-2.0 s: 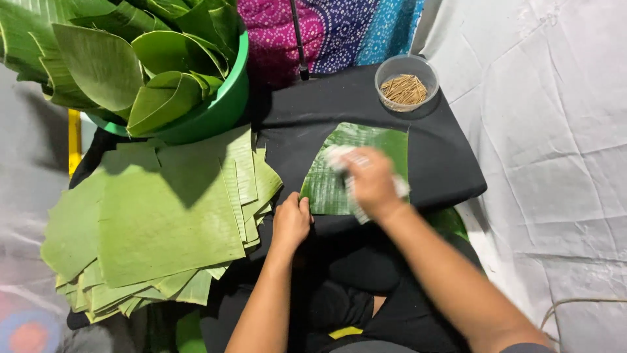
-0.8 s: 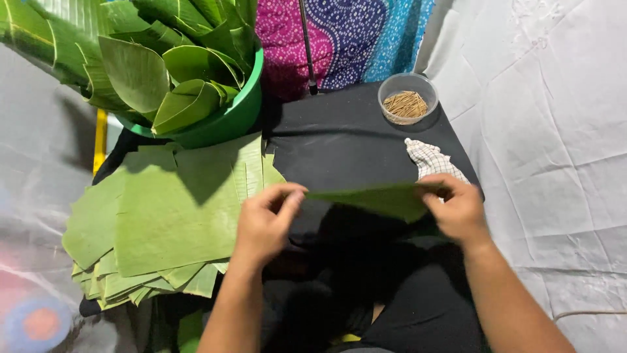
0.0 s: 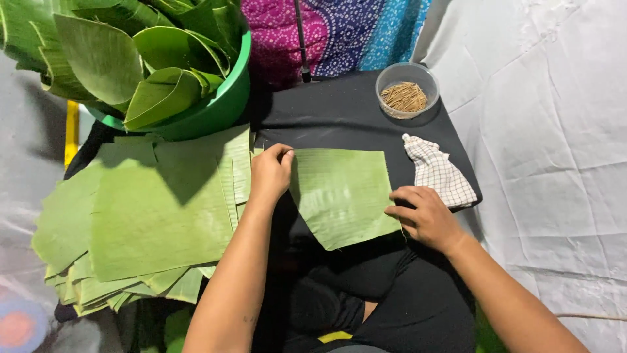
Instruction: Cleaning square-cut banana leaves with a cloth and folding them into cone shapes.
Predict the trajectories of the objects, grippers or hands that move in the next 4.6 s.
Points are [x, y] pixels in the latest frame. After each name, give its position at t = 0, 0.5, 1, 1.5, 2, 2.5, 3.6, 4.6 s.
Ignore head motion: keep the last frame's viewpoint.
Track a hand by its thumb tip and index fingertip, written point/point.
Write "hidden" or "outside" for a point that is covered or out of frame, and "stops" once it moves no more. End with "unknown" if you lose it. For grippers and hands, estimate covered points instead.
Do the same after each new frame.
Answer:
banana leaf piece: [343, 196] [369, 186] [357, 191] [366, 201] [363, 218] [357, 225] [365, 230] [346, 214]
left hand: [290, 156]/[293, 154] [346, 182]/[354, 180] [290, 160]/[292, 158] [338, 201]/[341, 199] [328, 207]/[332, 206] [278, 232]/[312, 233] [358, 273]/[352, 227] [362, 261]/[353, 239]
right hand: [397, 216]/[386, 210] [378, 176]/[403, 183] [402, 182]/[427, 193] [386, 183]/[380, 177] [373, 203]/[365, 199] [350, 201]/[368, 205] [360, 214]/[379, 210] [340, 240]/[348, 189]

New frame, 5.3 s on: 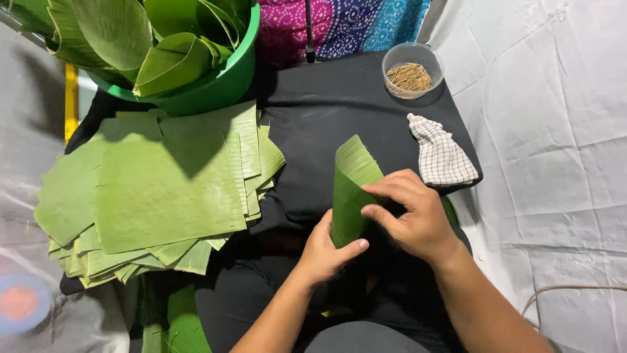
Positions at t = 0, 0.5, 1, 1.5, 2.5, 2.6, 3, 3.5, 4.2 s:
banana leaf piece: [354, 192] [354, 189] [367, 192] [364, 189] [359, 180] [357, 181] [344, 93] [334, 89] [346, 89]
left hand: [370, 246]/[356, 219] [365, 230]/[353, 227] [361, 242]/[362, 224] [368, 234]/[348, 194] [355, 218]/[350, 198] [357, 214]/[352, 196] [349, 123]/[344, 121] [341, 113]/[338, 113] [356, 126]/[344, 115]
right hand: [363, 205]/[364, 190] [370, 196]/[373, 183] [377, 201]/[375, 183] [370, 203]/[361, 172] [384, 189]/[390, 163] [384, 181]/[385, 161] [403, 84]/[399, 75] [381, 84]/[382, 89] [405, 128]/[395, 117]

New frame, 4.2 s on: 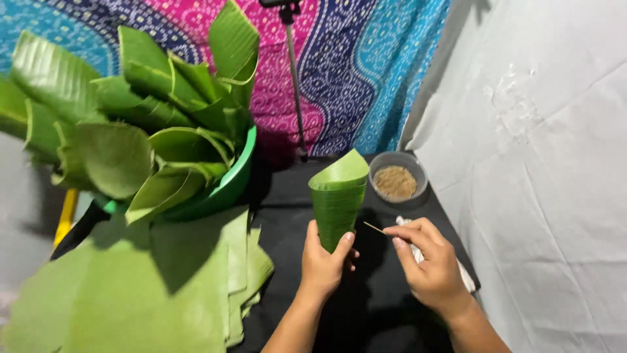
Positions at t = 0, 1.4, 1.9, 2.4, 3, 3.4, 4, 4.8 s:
banana leaf piece: [338, 199] [338, 319] [329, 334] [331, 325] [317, 302] [318, 299] [322, 302] [343, 308]
wooden toothpick: [374, 227] hidden outside [365, 340] outside outside outside outside
left hand: [350, 237]/[337, 223] outside/[330, 352] outside/[302, 327] outside/[323, 332] outside/[300, 319] outside/[300, 316] outside/[309, 315] outside/[314, 325]
right hand: [398, 245]/[387, 233] [396, 348]/[377, 327] outside/[347, 351] [349, 338]/[348, 332] outside outside outside outside

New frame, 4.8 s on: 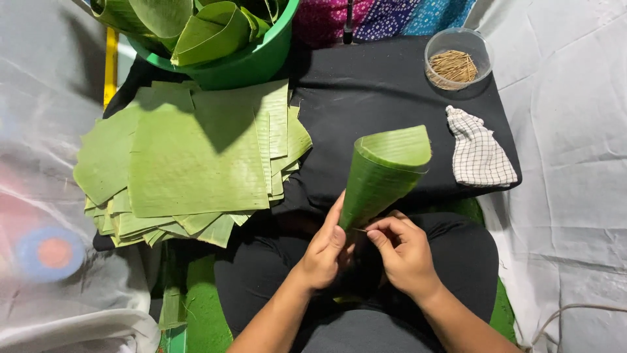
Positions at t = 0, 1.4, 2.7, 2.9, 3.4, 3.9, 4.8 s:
banana leaf piece: [382, 175] [387, 177] [372, 165] [372, 164] [366, 174] [378, 159] [364, 172]
white checkered cloth: [479, 151] [479, 151] [470, 143] [435, 129] [390, 154] [373, 172] [385, 154]
wooden toothpick: [359, 230] [347, 227] [340, 185] [341, 186] hidden hidden hidden
left hand: [339, 227]/[350, 192] [352, 230]/[359, 197] [357, 181]/[360, 189] [359, 183]/[361, 192] [362, 189]/[363, 192] stops
right hand: [371, 236]/[368, 235] [368, 240]/[383, 228] [452, 145]/[453, 128] [442, 137]/[427, 126] [381, 155]/[361, 148] [365, 179]/[345, 172] [376, 150]/[358, 144]

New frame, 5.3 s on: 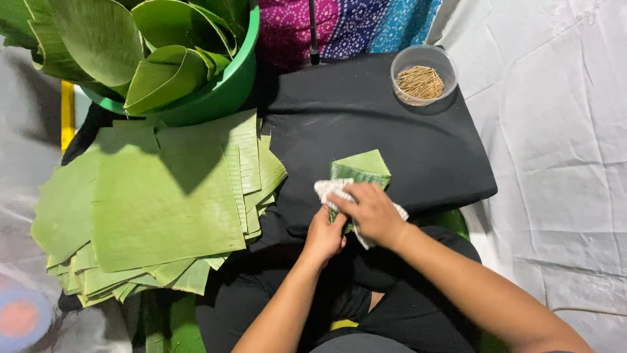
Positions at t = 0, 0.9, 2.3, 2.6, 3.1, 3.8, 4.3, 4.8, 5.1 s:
banana leaf piece: [359, 178] [354, 169] [355, 170] [345, 188] [353, 170] [354, 169] [346, 188] stops
white checkered cloth: [355, 204] [426, 161] [346, 192] [360, 154] [339, 197] [332, 199] [362, 150] [356, 167] [344, 187]
left hand: [342, 215]/[344, 215] [331, 228]/[336, 191] [340, 214]/[338, 218] [340, 215]/[339, 220] [336, 215]/[336, 219] [334, 216]/[336, 226] [336, 219]/[336, 223] [334, 223]/[336, 222] [340, 217]/[339, 220]
right hand: [346, 208]/[328, 195] [359, 178]/[375, 149] [339, 214]/[336, 194] [353, 164]/[353, 153] [347, 207]/[330, 196] [349, 205]/[322, 198] [377, 150]/[356, 136] [369, 173]/[352, 156] [370, 196]/[341, 175]

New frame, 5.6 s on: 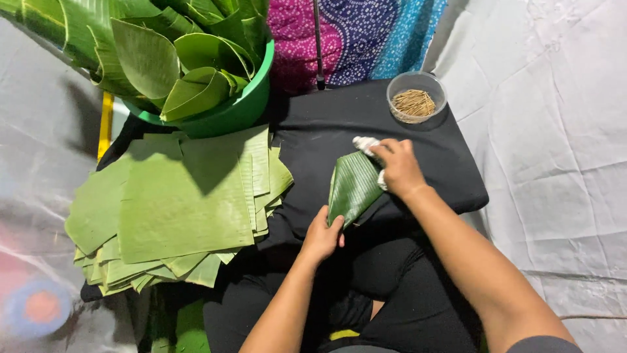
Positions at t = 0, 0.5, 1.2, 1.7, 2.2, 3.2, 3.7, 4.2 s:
banana leaf piece: [353, 188] [361, 176] [348, 176] [300, 183] [313, 187] [101, 6] [105, 0] [158, 59]
white checkered cloth: [376, 157] [419, 191] [419, 191] [419, 191] [419, 191] hidden hidden hidden
wooden toothpick: [354, 226] hidden hidden [308, 237] [305, 239] hidden hidden hidden
left hand: [341, 219]/[341, 222] [346, 218]/[351, 216] [325, 187]/[318, 172] [267, 196]/[305, 171] [290, 214]/[301, 221] [106, 51]/[85, 42] [98, 42]/[88, 39] [154, 85]/[152, 86]
right hand: [390, 163]/[370, 151] [373, 194]/[395, 152] [364, 187]/[373, 168] [318, 218]/[314, 197] [333, 222]/[329, 204] [158, 25]/outside [153, 11]/outside [185, 57]/[175, 49]

